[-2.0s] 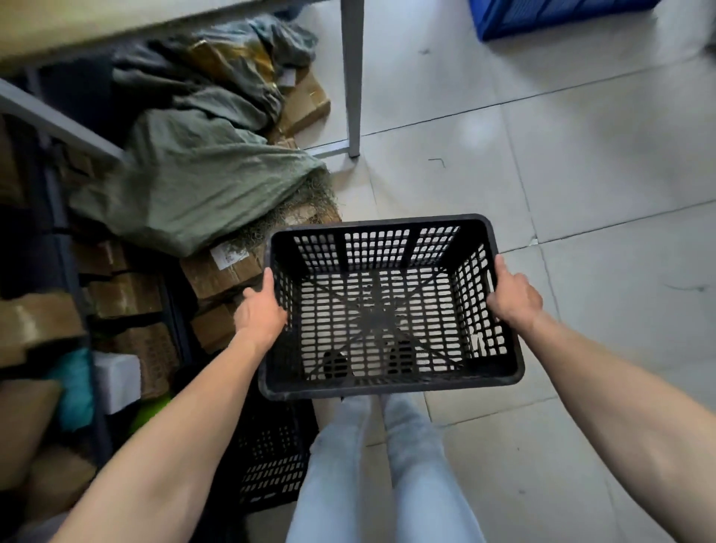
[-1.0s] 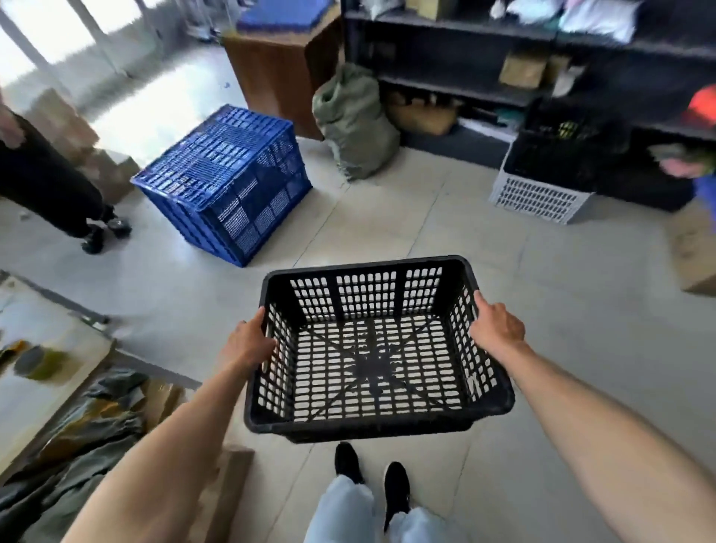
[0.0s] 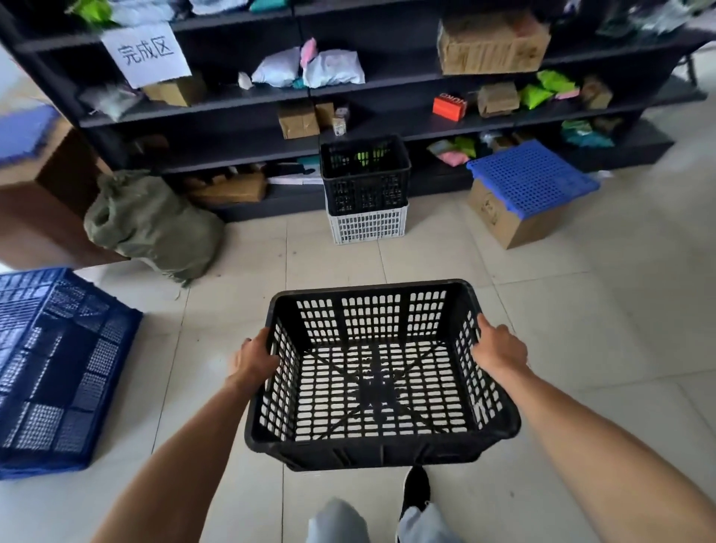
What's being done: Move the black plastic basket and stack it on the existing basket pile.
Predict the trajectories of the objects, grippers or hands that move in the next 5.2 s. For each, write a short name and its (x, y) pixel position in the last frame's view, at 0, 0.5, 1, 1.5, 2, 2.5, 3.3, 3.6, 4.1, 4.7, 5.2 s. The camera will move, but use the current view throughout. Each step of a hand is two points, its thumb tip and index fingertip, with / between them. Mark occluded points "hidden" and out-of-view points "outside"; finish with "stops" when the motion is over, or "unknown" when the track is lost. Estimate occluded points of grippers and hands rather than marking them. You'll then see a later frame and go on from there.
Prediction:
black plastic basket with slotted base: (379, 376) (365, 299) (369, 245) (368, 206) (367, 166) (367, 120) (360, 95) (362, 100) (361, 106) (360, 100) (355, 95)
left hand: (271, 359)/(273, 330) (276, 292)/(276, 270) (291, 234)/(290, 217) (295, 207)/(293, 195) (302, 166)/(304, 157) (310, 118)/(308, 108) (314, 97)/(311, 94) (314, 106)/(312, 101) (312, 110)/(312, 105) (319, 103)/(316, 98) (365, 85)/(367, 83)
right hand: (485, 346)/(483, 312) (457, 272)/(459, 248) (451, 228)/(454, 209) (435, 183)/(438, 168) (430, 154)/(437, 139) (423, 112)/(428, 101) (406, 88)/(410, 78) (408, 91)/(408, 83) (406, 100)/(407, 90) (402, 95)/(406, 89) (412, 92)/(422, 90)

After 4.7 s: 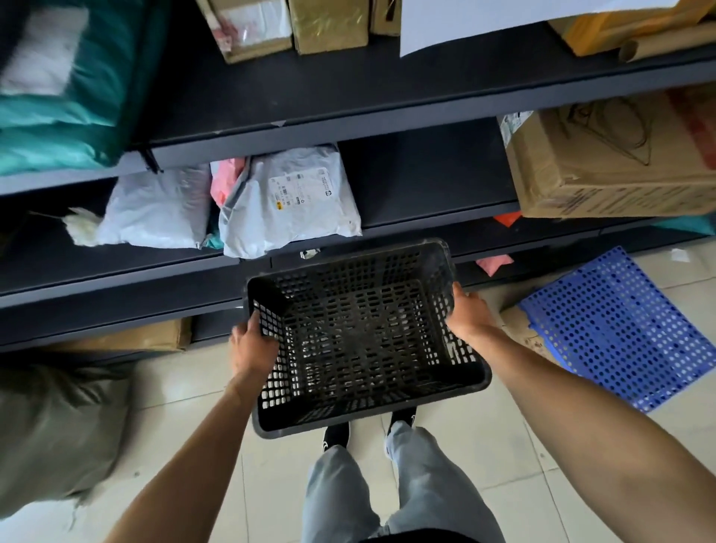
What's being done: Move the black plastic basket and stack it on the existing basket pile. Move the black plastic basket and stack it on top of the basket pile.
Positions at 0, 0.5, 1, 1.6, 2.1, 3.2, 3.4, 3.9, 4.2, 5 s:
black plastic basket with slotted base: (362, 339) (352, 349) (352, 349) hidden hidden hidden hidden hidden hidden hidden
left hand: (267, 345)/(258, 311) (376, 334)/(376, 304) outside outside outside unknown
right hand: (452, 313)/(458, 282) (501, 391)/(518, 366) outside outside outside unknown

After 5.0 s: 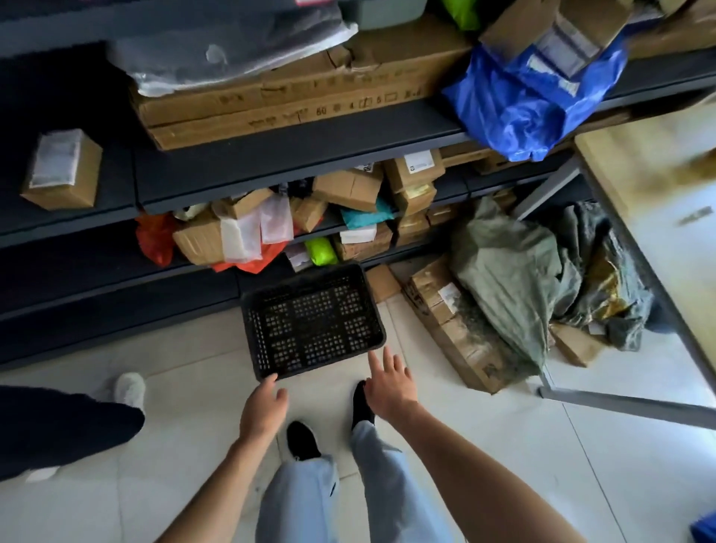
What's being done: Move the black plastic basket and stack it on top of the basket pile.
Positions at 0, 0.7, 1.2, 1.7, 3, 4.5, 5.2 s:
black plastic basket with grid base: (313, 321) (313, 321) (313, 321) (315, 324) (314, 362) (445, 338) outside
left hand: (282, 391)/(275, 377) (261, 358)/(258, 351) (262, 352)/(252, 340) (253, 335)/(242, 321) (219, 373)/(211, 343) (397, 211)/(418, 193) outside
right hand: (371, 380)/(374, 349) (359, 341)/(364, 322) (358, 317)/(362, 301) (358, 305)/(366, 288) (391, 324)/(381, 293) (585, 452)/(616, 428) outside

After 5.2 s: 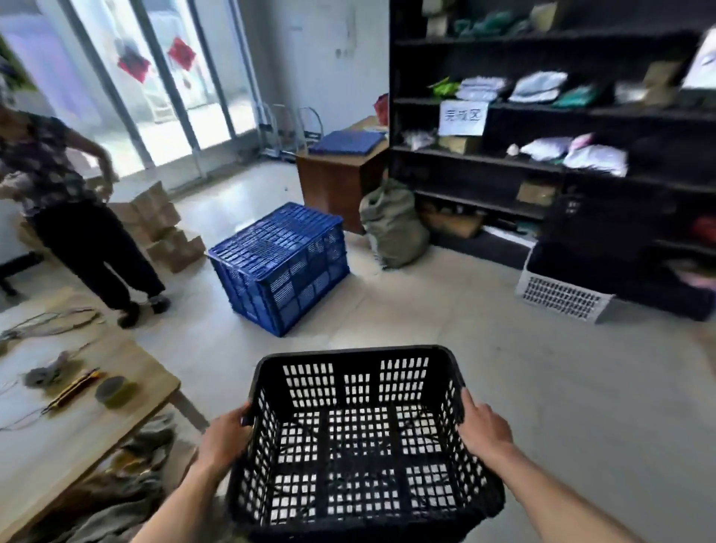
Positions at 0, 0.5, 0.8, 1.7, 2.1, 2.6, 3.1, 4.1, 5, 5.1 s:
black plastic basket with grid base: (362, 448) (490, 438) (534, 447) (553, 352) (570, 322) (583, 293) (579, 257) (636, 155) (640, 143) (637, 146)
left hand: (249, 433)/(255, 406) (399, 371)/(412, 360) (443, 364)/(454, 352) (480, 294)/(486, 285) (499, 269)/(506, 260) (515, 253)/(518, 245) (527, 224)/(529, 223) (587, 123)/(582, 124) (594, 123)/(589, 123) (593, 124)/(589, 125)
right hand: (466, 420)/(465, 383) (631, 499)/(654, 471) outside (695, 381)/(704, 360) (696, 345)/(706, 330) (690, 300)/(699, 288) (685, 262)/(690, 253) outside outside (714, 134)/outside

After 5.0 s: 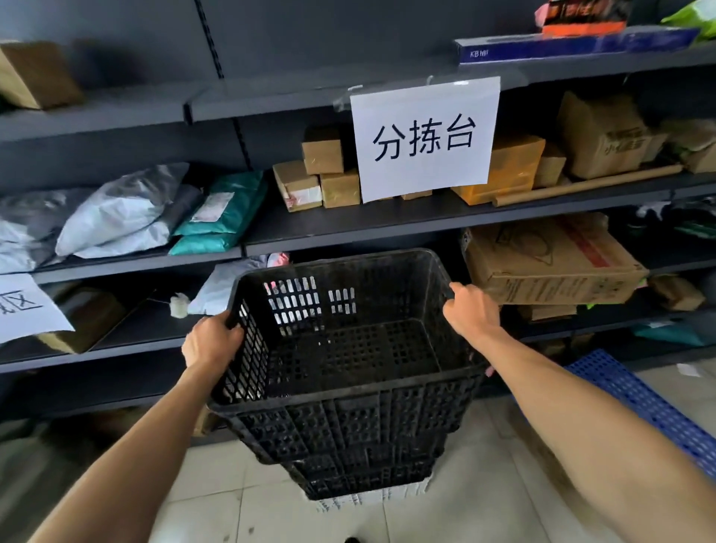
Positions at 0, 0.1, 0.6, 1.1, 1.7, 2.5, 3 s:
black plastic basket with grid base: (345, 347) (344, 345) (340, 338) (340, 343) (345, 344) (352, 346) (347, 381)
left hand: (239, 329)/(235, 324) (243, 324)/(240, 319) (246, 323)/(243, 309) (246, 331)/(241, 314) (251, 333)/(246, 315) (261, 351)/(247, 322) (297, 380)/(281, 333)
right hand: (453, 300)/(455, 283) (447, 298)/(448, 282) (438, 294)/(439, 280) (440, 303)/(443, 287) (446, 305)/(448, 289) (444, 315)/(447, 291) (428, 356)/(433, 319)

